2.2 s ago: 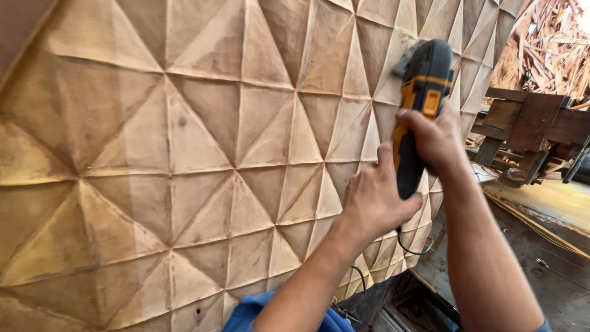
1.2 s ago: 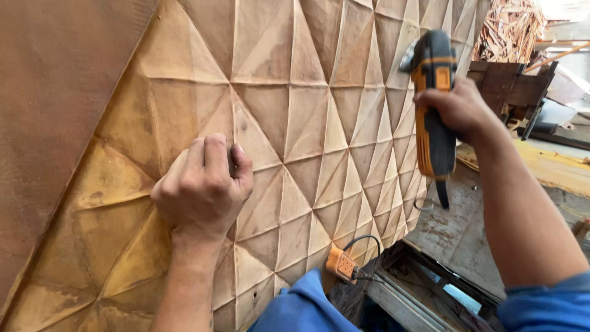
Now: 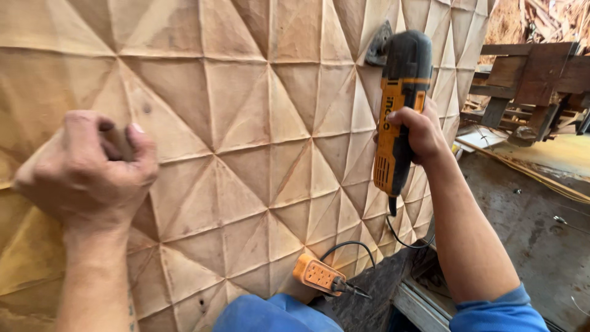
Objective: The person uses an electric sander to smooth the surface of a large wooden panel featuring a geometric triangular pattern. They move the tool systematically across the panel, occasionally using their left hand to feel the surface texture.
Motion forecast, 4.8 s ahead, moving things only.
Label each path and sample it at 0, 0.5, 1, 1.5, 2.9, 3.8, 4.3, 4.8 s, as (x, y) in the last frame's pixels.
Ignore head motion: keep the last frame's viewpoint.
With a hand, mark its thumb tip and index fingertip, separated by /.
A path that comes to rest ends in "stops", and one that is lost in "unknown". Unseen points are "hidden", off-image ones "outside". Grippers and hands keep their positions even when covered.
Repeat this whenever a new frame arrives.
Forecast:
orange and black electric sander: (400, 109) (403, 104) (406, 96) (403, 109) (392, 112) (398, 110) (414, 71) (413, 82)
left hand: (115, 128)/(105, 136) (111, 148)/(100, 146) (106, 152)/(95, 149) (116, 144)/(104, 147) (123, 122)/(104, 139) (128, 124)/(111, 145) (126, 125)/(109, 140) (124, 120)/(111, 135)
right hand: (394, 114)/(388, 100) (396, 114)/(390, 96) (396, 117)/(393, 105) (396, 117)/(393, 98) (382, 107)/(388, 91) (391, 118)/(394, 90) (406, 86)/(405, 73) (408, 90)/(411, 64)

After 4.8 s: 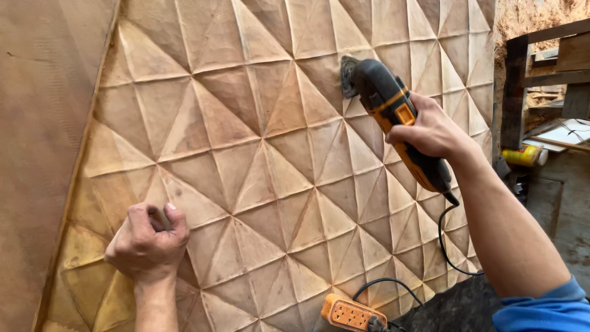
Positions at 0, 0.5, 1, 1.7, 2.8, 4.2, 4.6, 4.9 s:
orange and black electric sander: (399, 120) (416, 103) (451, 221) (454, 231) (360, 150) (362, 127) (364, 127) (362, 151)
left hand: (162, 201)/(154, 213) (162, 205)/(153, 216) (352, 120)/(363, 91) (358, 140)/(357, 107) (278, 214)/(271, 182) (274, 210)/(268, 185) stops
right hand: (393, 129)/(395, 103) (405, 119)/(410, 92) (450, 240)/(441, 218) (453, 258)/(439, 224) (352, 170)/(361, 105) (356, 148)/(347, 79) (355, 143)/(341, 80) (347, 164)/(345, 106)

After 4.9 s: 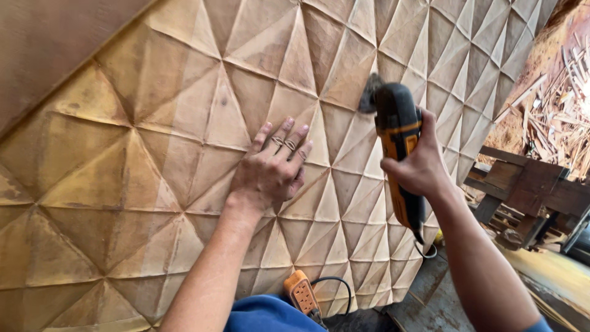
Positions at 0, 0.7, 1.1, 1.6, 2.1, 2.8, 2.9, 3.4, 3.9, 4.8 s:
orange and black electric sander: (401, 150) (386, 147) (377, 153) (380, 143) (387, 151) (381, 157) (382, 144) (383, 146) (390, 155) (388, 163)
right hand: (383, 155)/(407, 106) (368, 158)/(402, 123) (361, 156)/(396, 127) (362, 156)/(399, 128) (371, 154)/(403, 124) (364, 155)/(398, 125) (364, 161)/(395, 133) (363, 155)/(401, 122) (372, 160)/(404, 124) (370, 160)/(407, 131)

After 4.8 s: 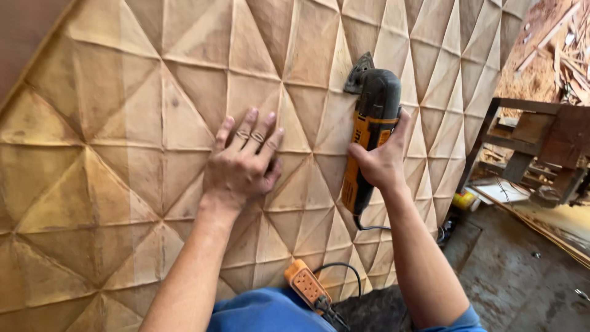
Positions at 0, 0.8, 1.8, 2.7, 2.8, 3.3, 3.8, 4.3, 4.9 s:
orange and black electric sander: (371, 136) (399, 117) (397, 116) (360, 122) (357, 124) (360, 126) (404, 132) (482, 323) outside
left hand: (273, 153)/(277, 124) (273, 151)/(277, 122) (273, 149)/(276, 122) (272, 152)/(276, 123) (273, 151)/(276, 123) (275, 158)/(278, 129) (273, 147)/(276, 120) (343, 202)/(332, 180) (460, 276)/(457, 272)
right hand: (351, 136)/(387, 98) (383, 135)/(394, 69) (379, 131)/(402, 71) (341, 134)/(373, 101) (338, 130)/(373, 97) (346, 139)/(378, 107) (385, 140)/(431, 102) (475, 324)/(491, 305) outside/(525, 321)

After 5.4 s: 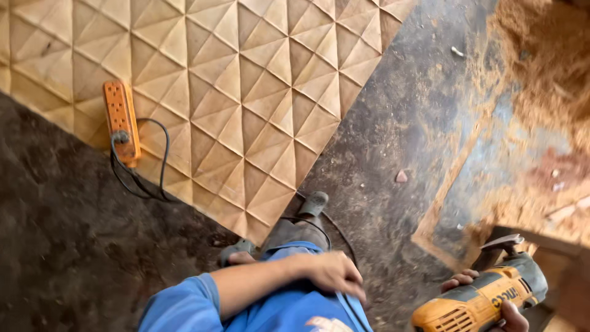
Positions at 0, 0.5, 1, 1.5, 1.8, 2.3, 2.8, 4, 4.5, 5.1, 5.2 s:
orange and black electric sander: (484, 295) (521, 171) outside outside outside outside outside outside outside stops
black power cord: (164, 175) (354, 242) (291, 181) (284, 136) (261, 120) stops
left hand: (362, 300)/(357, 296) (280, 275)/(260, 277) (259, 148)/(254, 147) (319, 24)/(296, 10) outside outside outside outside outside outside outside
right hand: (506, 299)/(475, 271) (552, 162)/(516, 144) outside outside outside outside outside outside outside outside outside

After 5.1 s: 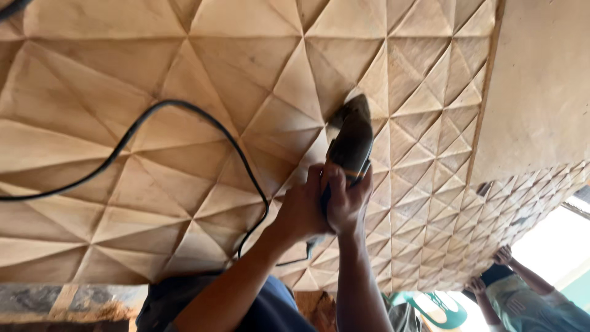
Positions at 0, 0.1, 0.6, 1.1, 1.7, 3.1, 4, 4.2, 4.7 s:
orange and black electric sander: (345, 166) (346, 162) (347, 168) (362, 175) (353, 176) (348, 172) (353, 196) (366, 188) (364, 169)
left hand: (345, 216)/(332, 160) (348, 225)/(329, 168) (350, 226)/(329, 163) (371, 227)/(348, 168) (339, 230)/(343, 165) (325, 216)/(337, 157) (350, 238)/(343, 187) (360, 245)/(348, 186) (350, 230)/(333, 169)
right hand: (333, 160)/(344, 151) (336, 164)/(352, 159) (339, 165)/(346, 155) (352, 165)/(355, 157) (359, 163)/(351, 163) (362, 161)/(345, 161) (334, 201)/(350, 186) (343, 193)/(369, 179) (343, 170)/(361, 161)

